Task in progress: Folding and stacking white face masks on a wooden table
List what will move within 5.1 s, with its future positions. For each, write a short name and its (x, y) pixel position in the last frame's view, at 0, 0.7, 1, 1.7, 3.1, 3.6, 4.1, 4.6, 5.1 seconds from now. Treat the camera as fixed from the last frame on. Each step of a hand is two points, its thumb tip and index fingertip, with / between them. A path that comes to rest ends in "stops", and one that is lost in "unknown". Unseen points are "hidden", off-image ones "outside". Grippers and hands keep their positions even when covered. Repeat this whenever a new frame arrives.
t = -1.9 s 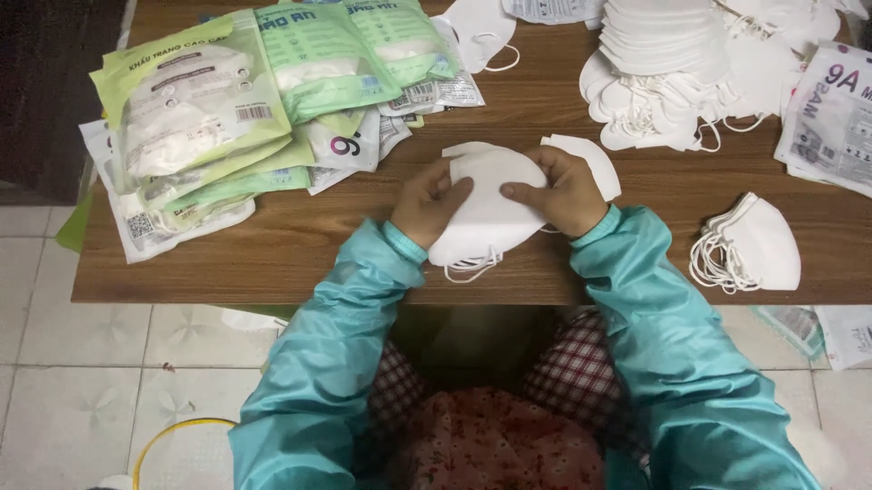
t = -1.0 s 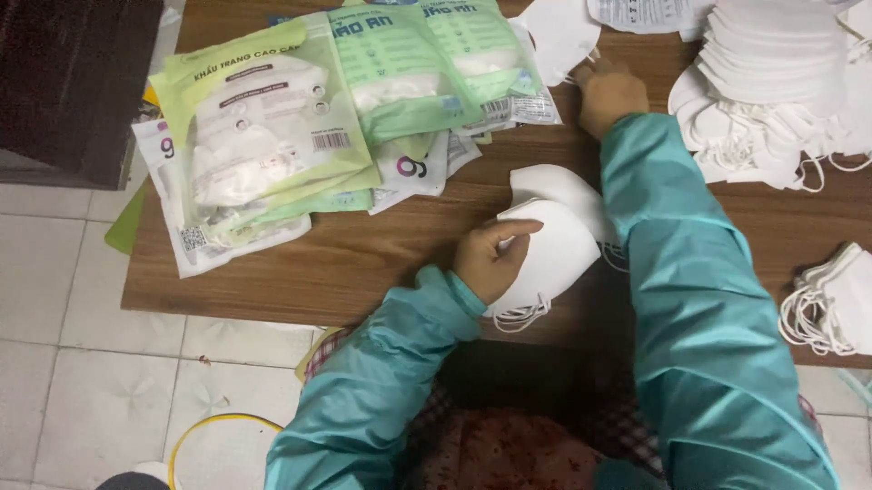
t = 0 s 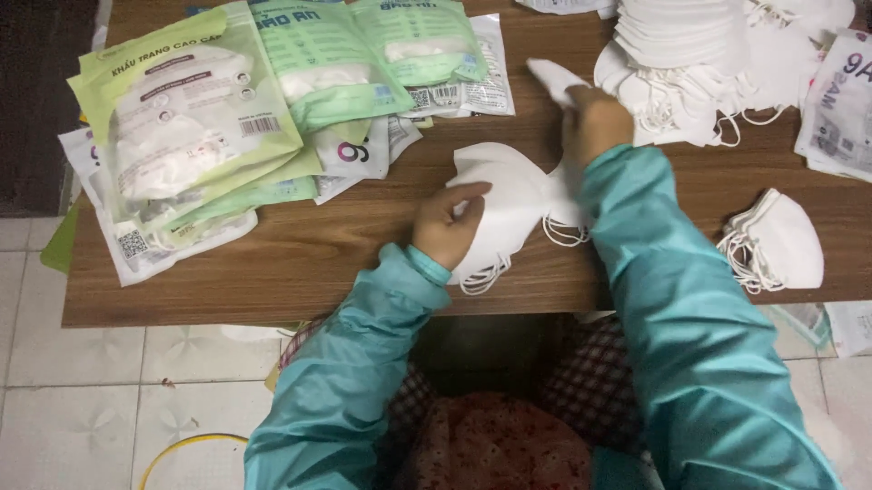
stack of white face masks: (500, 218) (491, 164) (491, 164) (491, 164) (491, 164) (494, 223) (492, 223) (497, 221) (491, 217)
white face mask: (557, 82) (514, 210) (520, 212) (486, 163) (476, 171) hidden hidden hidden hidden
white face mask: hidden hidden hidden hidden (554, 160) (492, 208) (495, 205) (501, 212) (490, 210)
left hand: (479, 205)/(486, 189) (470, 191)/(470, 182) (482, 201)/(479, 188) (433, 163)/(430, 150) (439, 174)/(441, 156) (449, 172)/(466, 176) (450, 179)/(459, 185) (446, 176)/(454, 186) (457, 179)/(462, 180)
right hand: (576, 115)/(568, 92) (534, 194)/(537, 159) (530, 192)/(532, 170) (531, 163)/(532, 154) (589, 130)/(592, 124) (527, 159)/(525, 150) (547, 155)/(546, 148) (538, 157)/(536, 157) (541, 153)/(535, 159)

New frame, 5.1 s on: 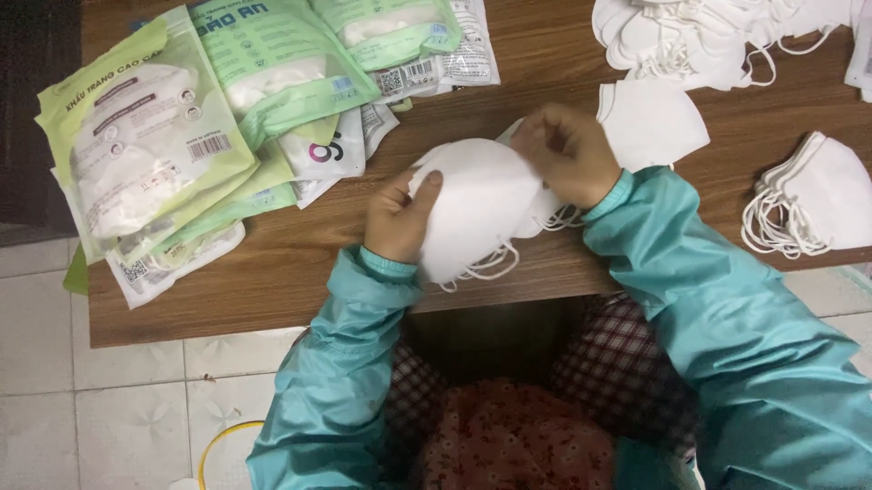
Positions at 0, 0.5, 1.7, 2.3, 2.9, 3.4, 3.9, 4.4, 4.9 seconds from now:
stack of white face masks: (474, 212) (454, 203) (445, 201) (469, 207) (471, 212) (463, 211) (466, 222) (479, 215) (475, 212)
white face mask: (474, 204) (451, 201) (443, 198) hidden hidden hidden hidden hidden hidden
white face mask: hidden (532, 166) (536, 135) (468, 204) (468, 209) (461, 208) hidden hidden hidden
white face mask: hidden hidden (540, 192) (540, 192) (540, 192) (570, 98) (502, 188) (482, 208) (475, 209)
left hand: (431, 176)/(439, 175) (420, 179)/(418, 145) (420, 181)/(422, 163) (433, 176)/(441, 177) (438, 177)/(443, 181) (434, 178)/(433, 178) (429, 173)/(437, 180) (431, 171)/(447, 188) (427, 171)/(440, 180)
right hand: (526, 133)/(521, 139) (537, 155)/(561, 108) (559, 130)/(567, 101) (511, 157)/(515, 135) (541, 158)/(554, 133) (586, 97)/(603, 76) (520, 152)/(520, 140) (493, 173)/(497, 163) (537, 146)/(549, 125)

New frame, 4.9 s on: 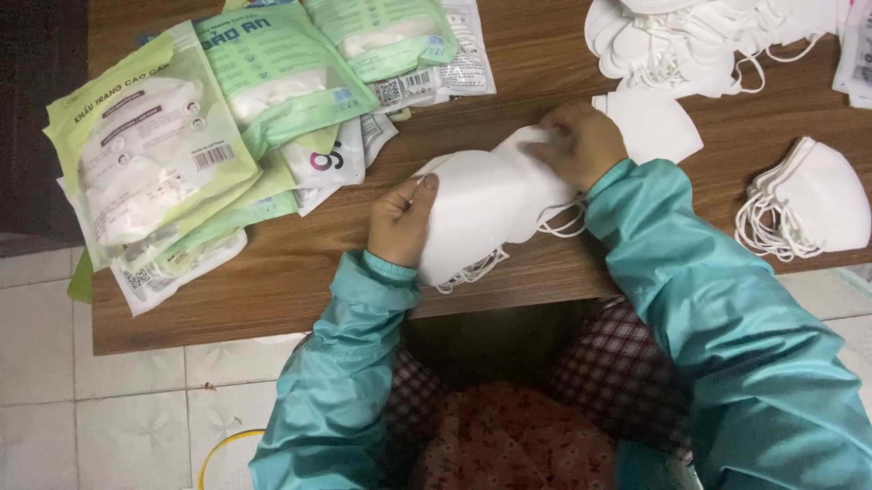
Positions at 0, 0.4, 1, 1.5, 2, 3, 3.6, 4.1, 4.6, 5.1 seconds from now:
stack of white face masks: (470, 215) (472, 215) (471, 218) (471, 224) (483, 214) (474, 238) (485, 220) (469, 208) stops
white face mask: (534, 174) (534, 174) (553, 106) (508, 189) (487, 205) (505, 174) (485, 218) (465, 207) stops
white face mask: (651, 128) (651, 128) (651, 128) (651, 128) (651, 128) (651, 128) (651, 128) (609, 150) (576, 161) (573, 163)
left hand: (425, 176)/(439, 184) (428, 178)/(440, 187) (435, 184)/(441, 185) (432, 180)/(443, 185) (428, 180)/(446, 186) (445, 192)/(449, 180) (428, 177)/(453, 213) (428, 188)/(440, 172) (430, 182)/(443, 167) (433, 184)/(449, 171)
right hand: (534, 150)/(546, 130) (535, 162)/(555, 126) (587, 86)/(593, 80) (525, 155)/(523, 146) (502, 166)/(503, 139) (549, 129)/(549, 117) (503, 171)/(502, 166) (624, 109)/(637, 93) (558, 162)/(561, 128) (568, 158)/(598, 108)

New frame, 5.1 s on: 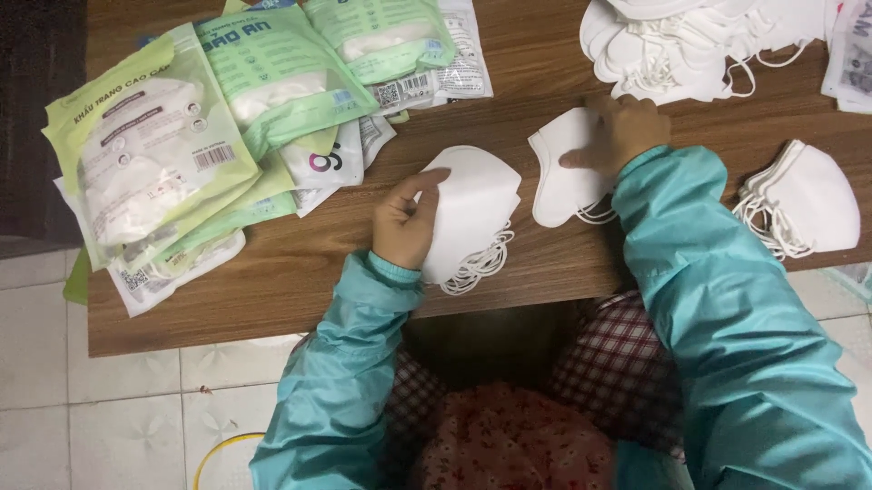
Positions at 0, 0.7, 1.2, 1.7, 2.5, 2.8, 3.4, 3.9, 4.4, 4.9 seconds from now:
stack of white face masks: (469, 210) (472, 213) (474, 214) (475, 214) (475, 215) (472, 214) (489, 227) (480, 215) (480, 216) (474, 212)
white face mask: (570, 163) (570, 163) (573, 168) (571, 172) (570, 162) (564, 141) (495, 219) (481, 212) (481, 214) (474, 210)
white face mask: hidden hidden hidden hidden hidden (573, 164) (573, 164) (573, 164) (556, 182) (549, 160)
left hand: (432, 184)/(448, 172) (438, 192)/(449, 177) (438, 191)/(450, 179) (436, 189)/(452, 176) (441, 189)/(456, 178) (441, 194)/(448, 176) (465, 196)/(466, 190) (447, 185)/(453, 187) (444, 182)/(451, 186) (443, 188)/(445, 183)
right hand: (565, 158)/(594, 109) (570, 169)/(597, 99) (584, 139)/(600, 117) (573, 159)/(599, 107) (585, 139)/(593, 110) (581, 121)/(595, 104) (500, 192)/(505, 179) (563, 158)/(588, 126) (572, 150)/(583, 126) (585, 130)/(601, 116)

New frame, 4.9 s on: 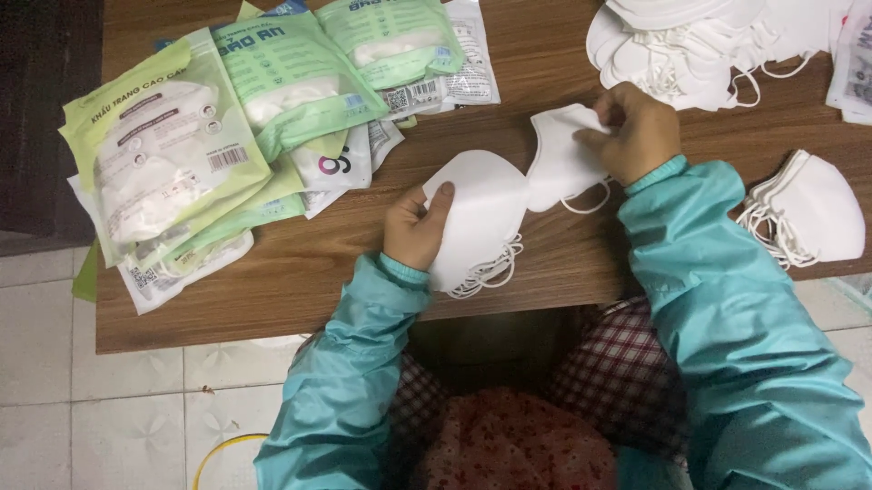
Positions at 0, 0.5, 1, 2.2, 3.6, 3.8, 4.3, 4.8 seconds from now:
white face mask: (567, 155) hidden (491, 214) (490, 187) (491, 216) (480, 208) (416, 161) (405, 161)
left hand: (447, 191)/(449, 186) (432, 185)/(435, 177) (442, 190)/(459, 195) (432, 180)/(451, 208) (450, 187)/(452, 195) (445, 180)/(437, 186) (374, 174)/(375, 168) (348, 169)/(346, 164)
right hand: (588, 136)/(603, 123) (606, 109)/(639, 88) (505, 199)/(522, 177) (533, 145)/(531, 151) (501, 169)/(501, 183) (494, 169)/(497, 161) (456, 267)/(446, 231) (459, 271)/(430, 222)

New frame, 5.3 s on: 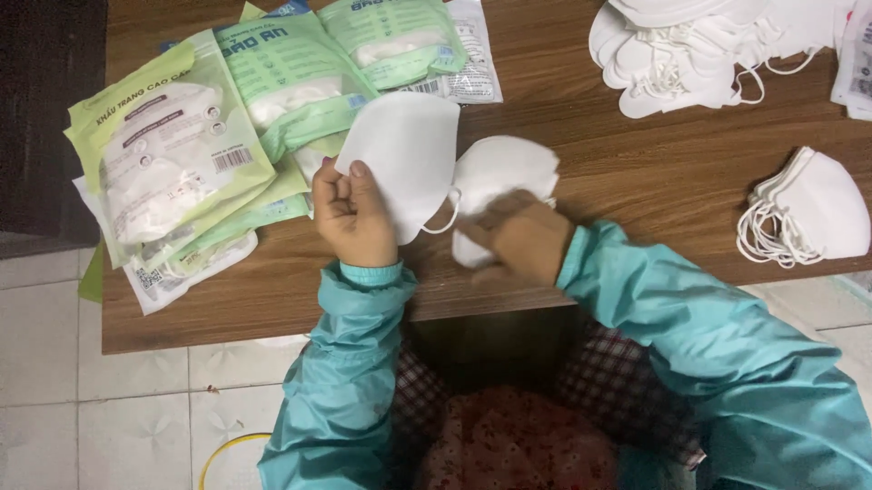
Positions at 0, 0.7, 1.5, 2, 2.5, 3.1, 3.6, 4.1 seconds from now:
stack of white face masks: (504, 191) (582, 168) (592, 152) stops
white face mask: (405, 158) (459, 181) (456, 180) (465, 192) hidden hidden hidden hidden
white face mask: hidden (580, 164) (583, 159) (522, 227) (497, 222) (482, 206) (483, 205) (460, 186)
white face mask: hidden hidden hidden (591, 146) (591, 146) (591, 146) (591, 146) (562, 158)
left hand: (353, 169)/(350, 159) (413, 177)/(412, 160) (420, 177)/(421, 165) (442, 186)/(450, 179) (461, 197)/(468, 190) (454, 194)/(454, 185) (453, 192)/(454, 186) (435, 180)/(432, 169)
right hand: (477, 284)/(460, 221) (579, 157)/(592, 80) (598, 110)/(592, 100) (525, 187)/(520, 178) (498, 185)/(498, 180) (563, 167)/(597, 83) (567, 171)/(598, 82) (589, 118)/(593, 110)

